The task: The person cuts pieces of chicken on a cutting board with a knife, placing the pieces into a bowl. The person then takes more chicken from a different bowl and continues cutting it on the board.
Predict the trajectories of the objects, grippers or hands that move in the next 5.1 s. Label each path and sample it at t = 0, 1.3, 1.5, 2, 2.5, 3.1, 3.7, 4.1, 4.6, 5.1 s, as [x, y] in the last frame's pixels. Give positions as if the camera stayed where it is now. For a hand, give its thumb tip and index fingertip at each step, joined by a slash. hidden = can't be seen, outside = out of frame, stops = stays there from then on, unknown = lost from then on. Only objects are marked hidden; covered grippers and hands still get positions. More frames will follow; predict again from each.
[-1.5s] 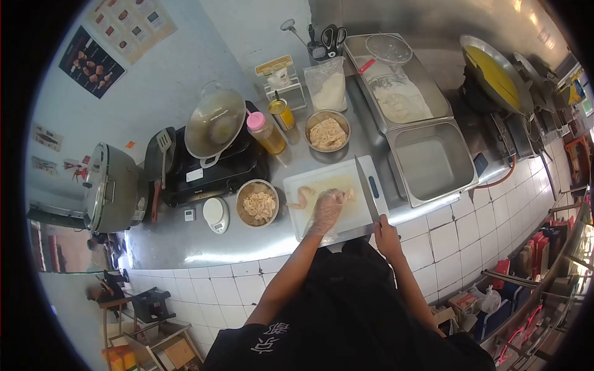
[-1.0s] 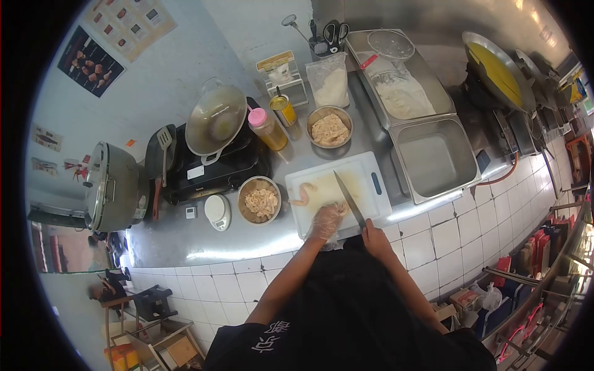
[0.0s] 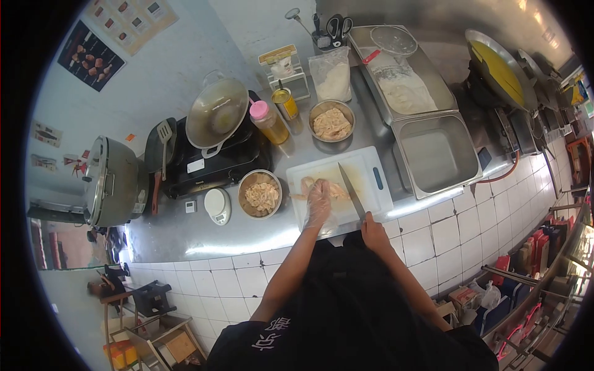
large kitchen knife: [355, 197] [342, 195] [342, 194] [334, 185] [342, 187] [348, 182] [348, 182] [348, 182] [347, 182] [369, 187]
raw chicken strip: [334, 192] [332, 194] [333, 193] [334, 193] [334, 196] [331, 203] [331, 203] [331, 203] [332, 202] [347, 202]
left hand: [329, 182]/[330, 186] [343, 202]/[341, 196] [343, 202]/[342, 194] [340, 200]/[339, 196] [338, 203]/[337, 201] [306, 178]/[297, 170] [275, 182]/[295, 162] [287, 183]/[297, 169] [333, 202]/[325, 199] [355, 198]/[346, 203]
right hand: [364, 222]/[368, 216] [357, 223]/[362, 215] [357, 223]/[361, 215] [351, 211]/[354, 202] [358, 208]/[362, 201] [345, 212]/[351, 199] [320, 240]/[318, 235] [326, 245]/[327, 240] [368, 209]/[372, 194] [380, 222]/[381, 219]

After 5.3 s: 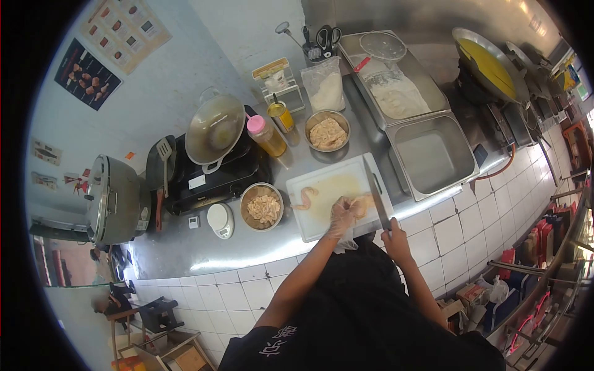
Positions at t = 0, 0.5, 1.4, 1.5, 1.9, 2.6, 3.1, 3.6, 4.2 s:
large kitchen knife: [377, 198] [358, 201] [346, 188] [348, 194] [353, 197] [339, 204] [328, 187] [355, 189] [352, 195]
raw chicken strip: [355, 206] [338, 209] [341, 205] [342, 205] [334, 210] [335, 209] [332, 209] [323, 206] [338, 203]
left hand: [358, 203]/[352, 207] [320, 213]/[318, 211] [349, 215]/[352, 210] [350, 212]/[350, 208] [343, 210]/[336, 208] [341, 215]/[343, 208] [339, 217]/[339, 212] [332, 211]/[332, 206] [336, 204]/[336, 201]
right hand: [384, 229]/[388, 222] [370, 227]/[375, 222] [355, 217]/[360, 207] [358, 225]/[364, 216] [367, 220]/[372, 215] [353, 235]/[358, 226] [343, 214]/[346, 204] [365, 217]/[369, 211] [365, 222]/[368, 219]

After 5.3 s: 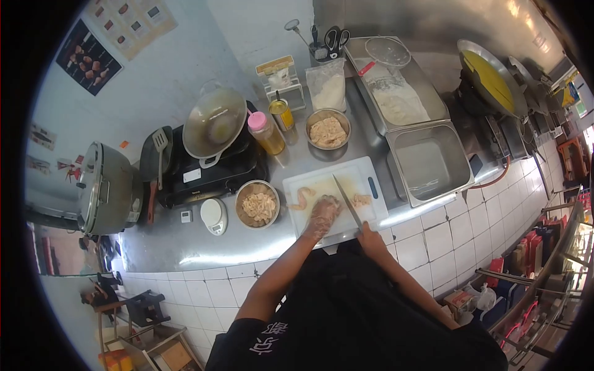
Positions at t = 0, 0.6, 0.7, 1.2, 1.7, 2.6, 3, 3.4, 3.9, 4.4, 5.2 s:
large kitchen knife: [350, 206] [355, 201] [351, 199] [357, 195] [340, 206] [331, 197] [327, 208] [333, 221] [306, 194] [335, 219] [327, 212]
curved raw chicken strip: [302, 198] [303, 197] [308, 198] [339, 203] [321, 209] [321, 208] [315, 212] [322, 211] [316, 210] [319, 210] [322, 213]
left hand: [341, 208]/[337, 207] [306, 199]/[300, 202] [311, 198]/[306, 203] [341, 209]/[339, 212] [309, 214]/[304, 212] [328, 211]/[325, 206] [316, 217]/[314, 215] [315, 220]/[317, 210] [319, 219]/[322, 211] [316, 216]/[315, 213] [321, 227]/[319, 228]
right hand: [360, 233]/[365, 226] [361, 231]/[366, 225] [361, 230]/[365, 224] [362, 226]/[366, 221] [354, 234]/[358, 230] [343, 222]/[347, 213] [344, 232]/[347, 226] [352, 247]/[355, 241] [321, 217]/[325, 207] [354, 246]/[358, 239] [344, 238]/[349, 231]

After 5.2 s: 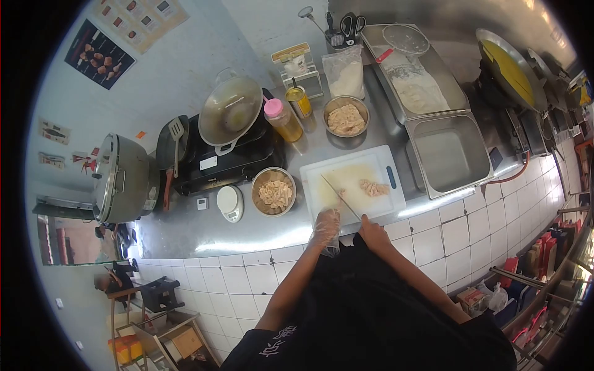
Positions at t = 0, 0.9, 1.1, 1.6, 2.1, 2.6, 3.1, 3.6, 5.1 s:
large kitchen knife: [344, 201] [366, 184] [392, 188] [360, 196] [348, 200] [323, 210] [383, 200] [394, 201] [364, 193]
pile of cut chicken pieces: [373, 188] [373, 188] [373, 188] [347, 193] [338, 193] [283, 184] [278, 189] [278, 189] hidden
raw chicken piece: hidden hidden hidden hidden hidden hidden [348, 119] [343, 119] [346, 189]
left hand: [338, 216]/[335, 217] [333, 212]/[330, 205] [353, 206]/[351, 196] [348, 190]/[346, 185] [356, 190]/[344, 174] [292, 170]/[281, 162] [347, 130]/[347, 125] [351, 124]/[344, 126] [344, 187]/[344, 184]
right hand: [361, 228]/[366, 221] [375, 211]/[380, 203] [398, 218]/[405, 210] [376, 222]/[380, 219] [359, 219]/[361, 221] [344, 220]/[348, 224] [397, 220]/[400, 220] [408, 218]/[409, 221] [373, 217]/[378, 215]

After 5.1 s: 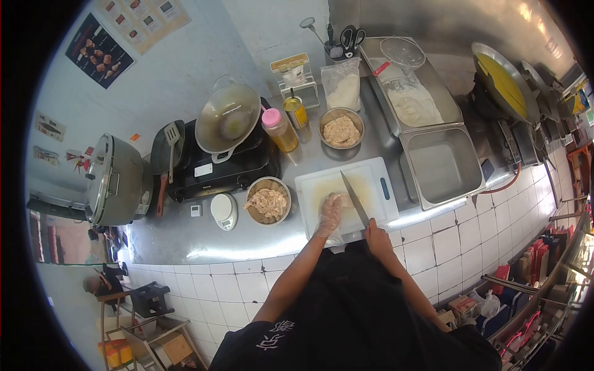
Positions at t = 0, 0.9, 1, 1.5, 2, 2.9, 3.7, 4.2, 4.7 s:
large kitchen knife: [358, 204] [357, 207] [355, 208] [357, 207] [358, 218] [348, 200] [368, 202] [353, 208] [354, 217]
left hand: [338, 197]/[338, 195] [337, 202]/[339, 202] [333, 203]/[335, 202] [320, 217]/[319, 210] [347, 210]/[347, 204] [350, 208]/[350, 202] [351, 209]/[343, 208] [327, 210]/[324, 207] [342, 215]/[343, 211]
right hand: [367, 227]/[371, 225] [369, 231]/[372, 229] [367, 231]/[370, 230] [368, 233]/[373, 231] [372, 248]/[375, 240] [362, 231]/[366, 218] [376, 230]/[381, 224] [366, 237]/[370, 230] [367, 246]/[372, 240]

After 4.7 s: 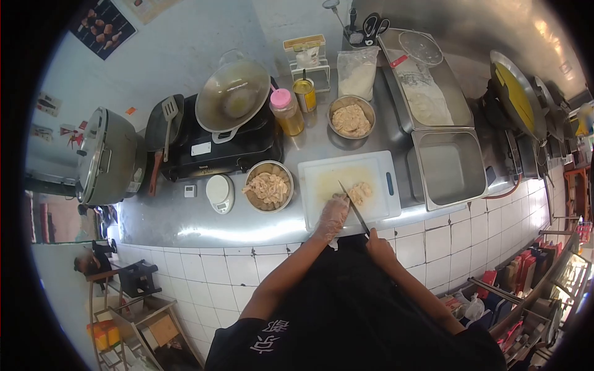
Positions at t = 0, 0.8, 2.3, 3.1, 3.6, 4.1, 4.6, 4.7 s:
large kitchen knife: [357, 211] [356, 207] [355, 191] [359, 193] [385, 200] [334, 216] [374, 207] [380, 205]
small heap of chopped chicken: [360, 192] [360, 192] [360, 192] [360, 192] [360, 192] [283, 182] [271, 187] [271, 187]
left hand: [346, 207]/[347, 203] [345, 200]/[339, 193] [326, 216]/[322, 219] [275, 193]/[270, 190] [352, 200]/[348, 183] [293, 186]/[284, 178] [251, 186]/[245, 188] [250, 186]/[245, 189]
right hand: [368, 242]/[374, 235] [368, 236]/[373, 228] [366, 219]/[370, 213] [369, 220]/[372, 217] [391, 224]/[392, 222] [356, 228]/[358, 230] [390, 222]/[391, 225] [395, 222]/[395, 226]

